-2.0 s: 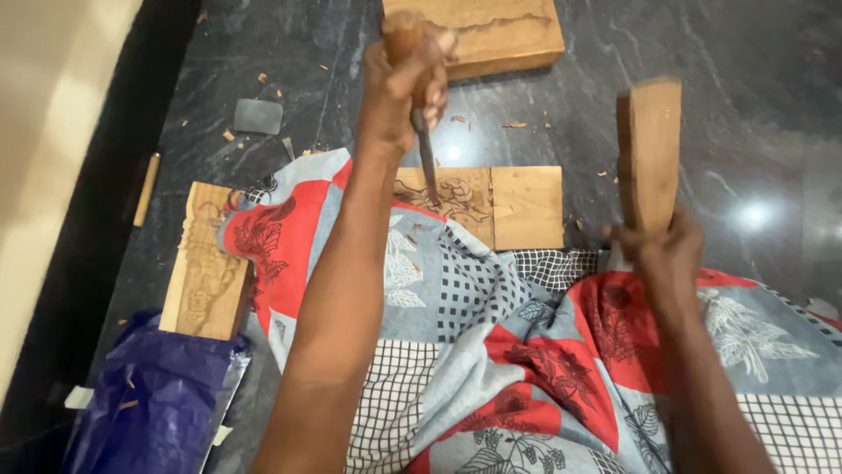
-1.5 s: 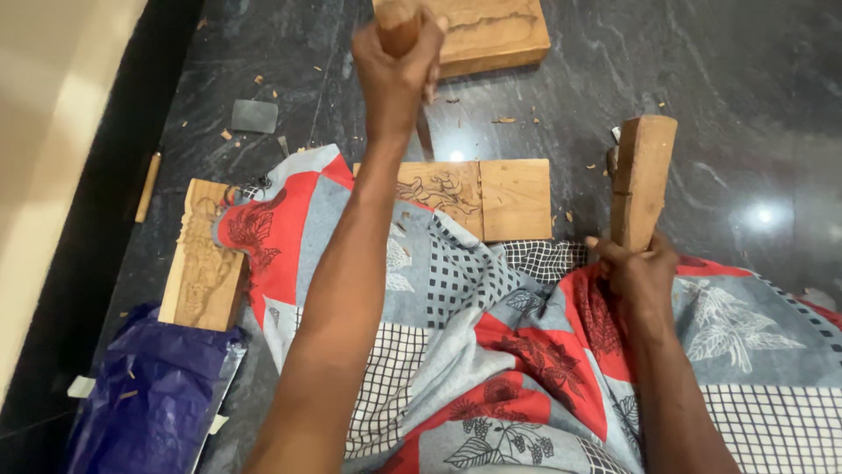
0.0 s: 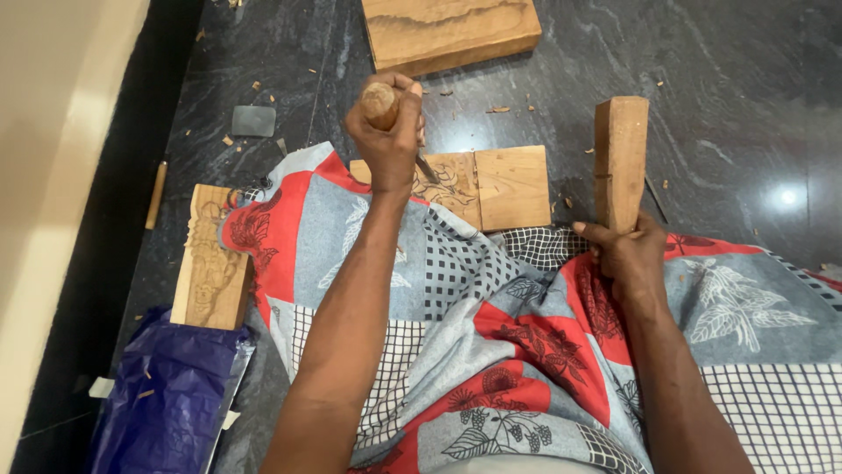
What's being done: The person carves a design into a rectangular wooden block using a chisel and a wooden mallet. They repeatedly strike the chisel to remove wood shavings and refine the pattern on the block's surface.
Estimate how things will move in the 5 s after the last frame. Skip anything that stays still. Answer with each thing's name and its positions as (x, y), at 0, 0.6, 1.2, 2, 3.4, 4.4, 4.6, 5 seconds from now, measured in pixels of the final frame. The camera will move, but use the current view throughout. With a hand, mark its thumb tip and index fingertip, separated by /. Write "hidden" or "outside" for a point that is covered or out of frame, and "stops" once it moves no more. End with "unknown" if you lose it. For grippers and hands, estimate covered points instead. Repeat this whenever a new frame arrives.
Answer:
wood-handled chisel: (404, 136) (418, 138) (433, 140) (423, 115) (383, 86) (416, 83) (411, 82) (373, 79)
wooden mallet: (621, 171) (479, 157) (537, 168) (608, 182) (596, 183) (590, 184) (589, 183) (579, 196)
left hand: (417, 89)/(410, 89) (473, 145)/(460, 127) (463, 116)/(450, 110) (439, 81)/(418, 59) (395, 40)/(367, 20) (419, 16)/(423, 41) (407, 12)/(416, 36) (362, 11)/(368, 27)
right hand: (579, 226)/(598, 220) (555, 189)/(554, 152) (575, 221)/(595, 187) (572, 236)/(591, 216) (568, 237)/(584, 221) (561, 236)/(577, 220) (560, 235)/(576, 219) (555, 240)/(568, 235)

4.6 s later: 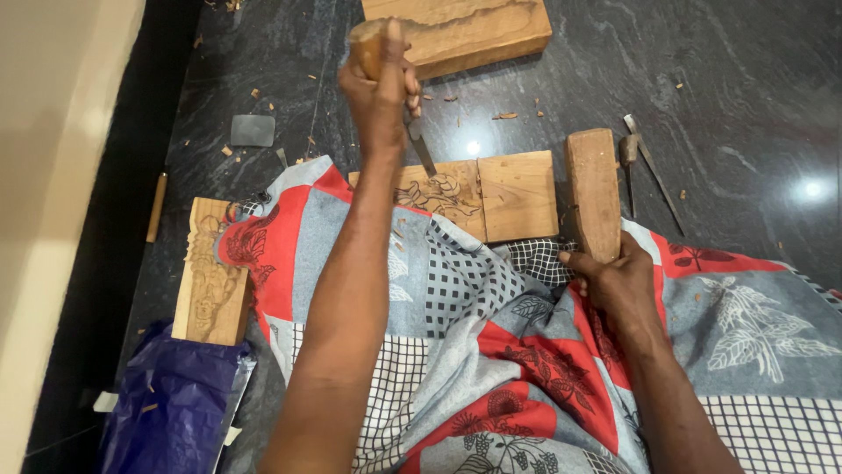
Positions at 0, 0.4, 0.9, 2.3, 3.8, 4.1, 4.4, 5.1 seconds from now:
wood-handled chisel: (403, 101) (362, 99) (382, 102) (380, 125) (401, 113) (406, 115) (406, 123) (420, 104)
wooden mallet: (595, 200) (584, 212) (582, 219) (582, 221) hidden hidden hidden (585, 211)
left hand: (394, 31)/(408, 52) (348, 30)/(356, 45) (372, 31)/(377, 56) (372, 53)/(369, 71) (418, 63)/(405, 55) (425, 65)/(413, 64) (421, 77)/(408, 70) (453, 32)/(442, 29)
right hand: (564, 255)/(581, 237) (559, 258)/(573, 252) stops

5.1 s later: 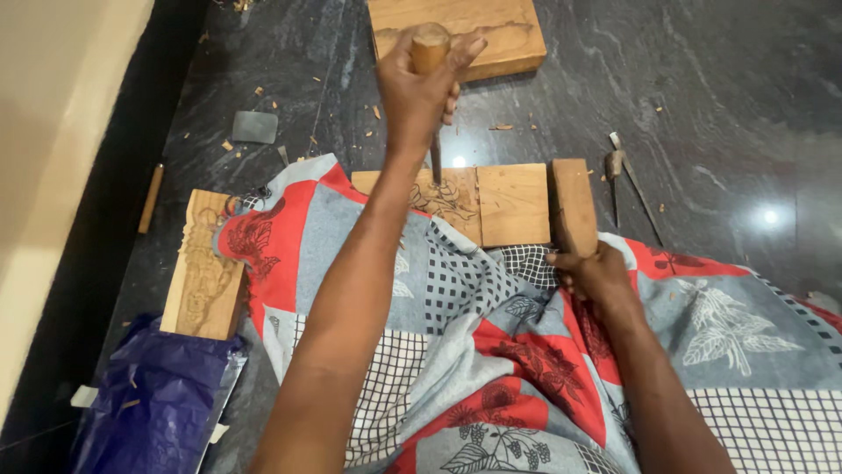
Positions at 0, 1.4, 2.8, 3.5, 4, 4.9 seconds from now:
wood-handled chisel: (433, 105) (443, 103) (480, 118) (415, 76) (386, 99) (394, 93)
wooden mallet: (574, 217) (569, 214) (598, 54) (571, 217) stops
left hand: (469, 41)/(456, 38) (471, 48)/(460, 47) (524, 93)/(524, 77) (417, 16)/(424, 22) (388, 27)/(381, 42) (413, 33)/(406, 38)
right hand: (551, 257)/(564, 259) (545, 257)/(559, 253) (612, 111)/(640, 66) (552, 257)/(565, 258) (547, 254)/(560, 245) (545, 252)/(558, 249)

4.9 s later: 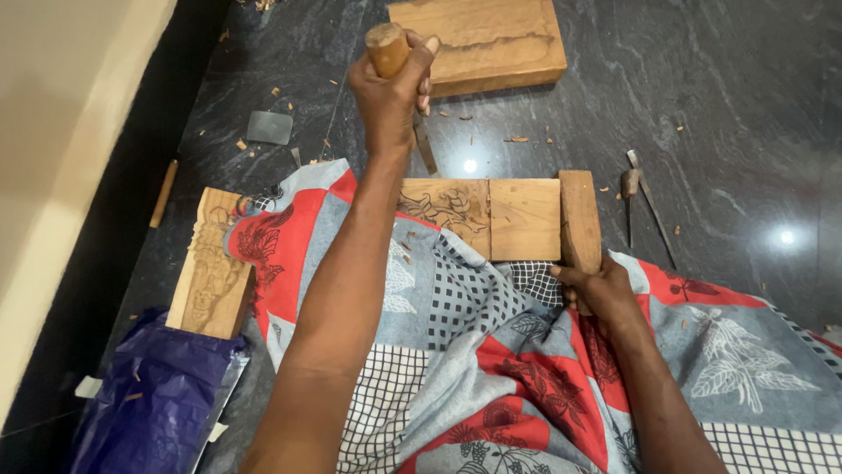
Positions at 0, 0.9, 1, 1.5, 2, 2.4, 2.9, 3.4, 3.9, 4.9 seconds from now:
wood-handled chisel: (409, 103) (435, 111) (443, 109) (486, 122) (493, 123) (494, 128) (501, 139) (495, 142) (488, 145) (464, 123)
wooden mallet: (580, 230) (582, 232) (584, 234) (581, 227) (580, 225) (580, 226) (581, 227) (673, 143) (628, 92) (623, 207)
left hand: (432, 43)/(425, 48) (474, 67)/(450, 42) (483, 53)/(467, 47) (554, 81)/(540, 66) (563, 94)/(551, 83) (562, 106)/(549, 96) (564, 126)/(567, 102) (544, 128)/(542, 108) (528, 136)/(526, 124) (530, 86)/(505, 82)
right hand: (554, 270)/(567, 266) (555, 271)/(570, 265) (557, 272)/(570, 262) (554, 268)/(569, 265) (554, 267)/(570, 259) (554, 267)/(569, 261) (554, 267)/(569, 259) (602, 217)/(644, 190) (596, 153)/(638, 130) (582, 252)/(591, 247)

